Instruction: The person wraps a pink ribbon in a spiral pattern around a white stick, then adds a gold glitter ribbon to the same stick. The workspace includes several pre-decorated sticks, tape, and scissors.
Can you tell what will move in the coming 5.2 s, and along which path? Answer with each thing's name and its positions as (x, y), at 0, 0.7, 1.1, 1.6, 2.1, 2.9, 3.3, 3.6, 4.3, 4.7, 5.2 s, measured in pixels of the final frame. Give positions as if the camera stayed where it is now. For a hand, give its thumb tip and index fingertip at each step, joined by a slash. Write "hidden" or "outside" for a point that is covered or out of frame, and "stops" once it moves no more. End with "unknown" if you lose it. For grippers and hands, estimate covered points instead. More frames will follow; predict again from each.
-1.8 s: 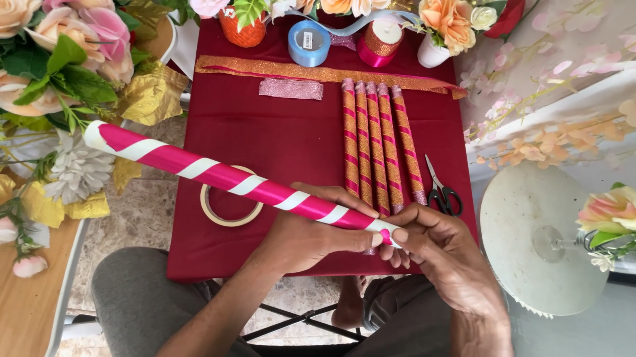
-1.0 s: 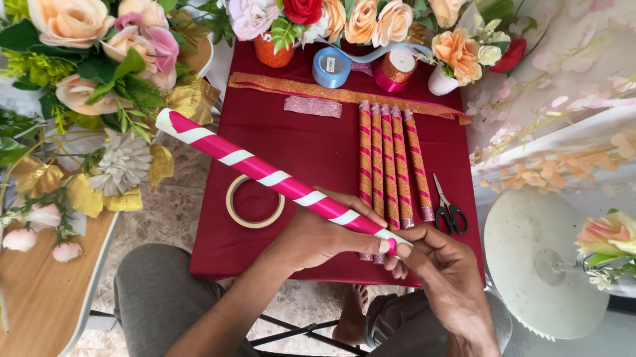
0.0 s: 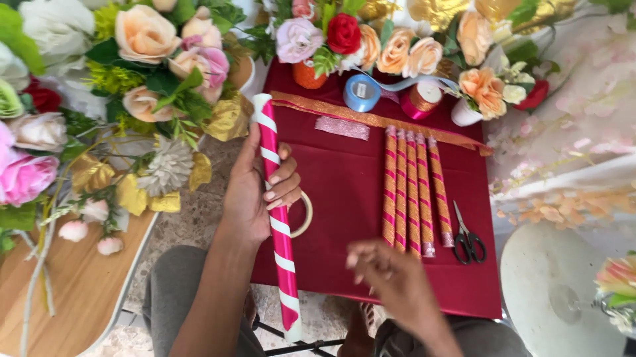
white stick with pink spiral ribbon: (278, 218) (272, 213) (274, 213) (276, 214) (294, 223) (366, 302) (361, 285) (350, 282) (356, 271) (353, 273) (350, 276)
gold glitter ribbon strip: (383, 122) (386, 122) (388, 123) (390, 120) (396, 86) (491, 349) (408, 351) (400, 340) (428, 315) (416, 302) (414, 299)
left hand: (255, 125)/(283, 160) (250, 132)/(279, 156) (255, 132)/(283, 157) (259, 133)/(287, 160) (290, 140)/(313, 175) (409, 243)/(417, 271) (424, 248)/(395, 263) (418, 269)/(401, 266) (391, 205)/(402, 237) (395, 206)/(419, 195) (402, 213)/(421, 220)
right hand: (356, 267)/(348, 257) (298, 103)/(296, 106) (300, 100)/(301, 102) (308, 93)/(308, 92) (460, 18)/(454, 16) (473, 315)/(467, 286) (428, 266)/(434, 277) (424, 277)/(427, 217) (434, 228)/(440, 219) (418, 221)/(424, 213) (415, 219)/(422, 214)

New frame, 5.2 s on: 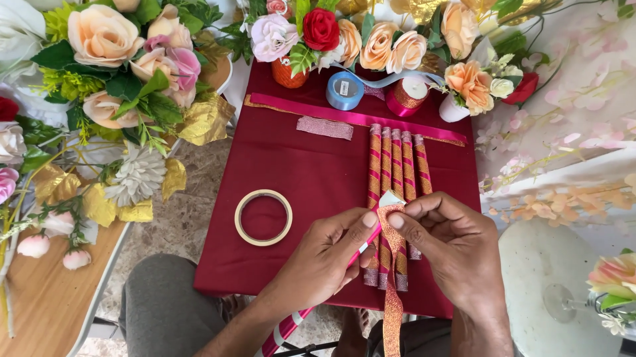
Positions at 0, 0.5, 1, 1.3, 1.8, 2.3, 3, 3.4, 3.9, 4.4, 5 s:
white stick with pink spiral ribbon: (323, 286) (329, 277) (329, 271) (329, 271) (328, 271) (330, 270) (328, 265) (326, 257) (346, 271) (351, 278) (349, 277)
gold glitter ribbon strip: (393, 307) (394, 304) (390, 304) (390, 304) (389, 304) (389, 309) (387, 311) (395, 311) (425, 309) (430, 332) (426, 334)
left hand: (375, 217)/(399, 223) (375, 219)/(398, 207) (379, 222)/(394, 222) (378, 223)/(395, 214) (377, 222)/(394, 228) (382, 227)/(398, 221) (380, 226)/(389, 215) (372, 229)/(388, 218) (375, 227)/(352, 269) (379, 234)/(362, 272) (383, 242)/(390, 242)
right hand: (393, 222)/(401, 216) (390, 220)/(399, 221) (387, 221)/(398, 220) (389, 221)/(398, 222) (387, 221)/(395, 221) (388, 224)/(400, 227) (388, 226)/(396, 226) (413, 243)/(419, 232) outside outside outside

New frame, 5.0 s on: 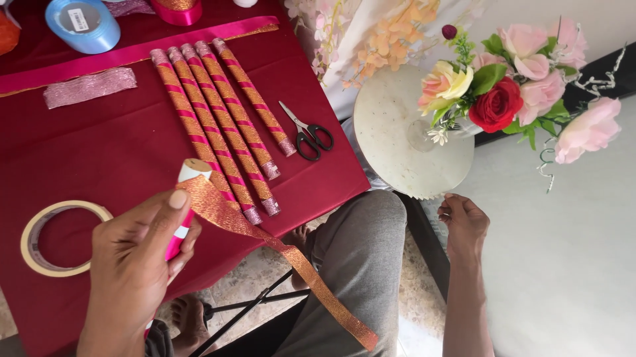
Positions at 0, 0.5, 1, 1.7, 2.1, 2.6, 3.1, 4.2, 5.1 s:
white stick with pink spiral ribbon: (169, 254) (164, 271) (138, 280) (137, 284) (137, 284) (147, 282) (139, 282) (126, 267) (138, 264)
gold glitter ribbon strip: (285, 252) (265, 278) (219, 288) (219, 288) (220, 288) (235, 283) (231, 282) (203, 241) (210, 208)
small piece of clear tape: (444, 195) (357, 187) (205, 182) (212, 185) (215, 187) hidden hidden hidden hidden
left hand: (184, 196)/(208, 187) (210, 206)/(231, 184) (198, 206)/(235, 202) (206, 202)/(224, 236) (208, 202)/(219, 242) (221, 203)/(205, 245) (209, 206)/(216, 229) (84, 163)/(146, 204) (111, 161)/(150, 214)
right hand: (446, 198)/(445, 200) (369, 188)/(367, 184) (215, 200)/(213, 195) (222, 189)/(223, 192) (219, 195)/(227, 191) (234, 190)/(234, 183) (231, 185)/(221, 177) (145, 175)/(172, 188) (157, 181)/(172, 190)

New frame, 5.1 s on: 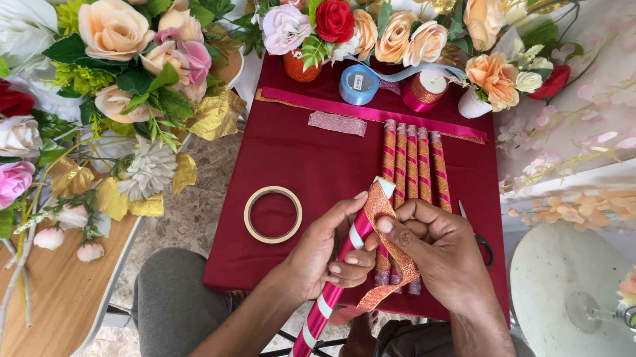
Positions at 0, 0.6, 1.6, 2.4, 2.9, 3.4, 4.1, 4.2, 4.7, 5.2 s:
white stick with pink spiral ribbon: (338, 278) (336, 279) (349, 275) (342, 269) (342, 270) (341, 273) (350, 271) (351, 271) (345, 268) (341, 263)
gold glitter ribbon strip: (408, 270) (406, 271) (421, 259) (412, 265) (412, 266) (411, 267) (414, 265) (415, 265) (412, 262) (404, 253)
left hand: (365, 195)/(368, 247) (365, 198)/(366, 252) (378, 200)/(376, 262) (366, 188)/(360, 249) (366, 191)/(358, 252) (366, 195)/(357, 255) (374, 195)/(373, 263) (374, 195)/(379, 263) (374, 198)/(363, 253) (363, 187)/(353, 245)
right hand: (381, 225)/(384, 236) (379, 228)/(382, 231) (395, 218)/(393, 222) (388, 217)/(393, 235) (387, 218)/(392, 234) (385, 223)/(393, 237) (386, 224)/(378, 227) (388, 220)/(382, 223) (385, 220)/(376, 218) (385, 217)/(389, 235)

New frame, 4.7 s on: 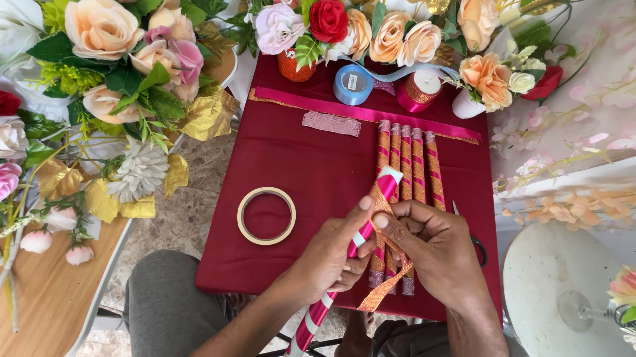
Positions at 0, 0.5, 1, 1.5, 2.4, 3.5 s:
white stick with pink spiral ribbon: (339, 270) (334, 265) (337, 266) (338, 267) (345, 266) (335, 256)
gold glitter ribbon strip: (405, 263) (398, 253) (397, 255) (395, 256) (400, 249) (385, 242)
left hand: (367, 199)/(357, 254) (357, 187)/(347, 246) (355, 191)/(348, 250) (354, 196)/(346, 254) (372, 200)/(371, 259) (353, 186)/(345, 243)
right hand: (379, 221)/(370, 219) (379, 218)/(383, 236) (377, 220)/(383, 238) (374, 224)/(386, 240) (381, 219)/(373, 220) (373, 221)/(369, 228)

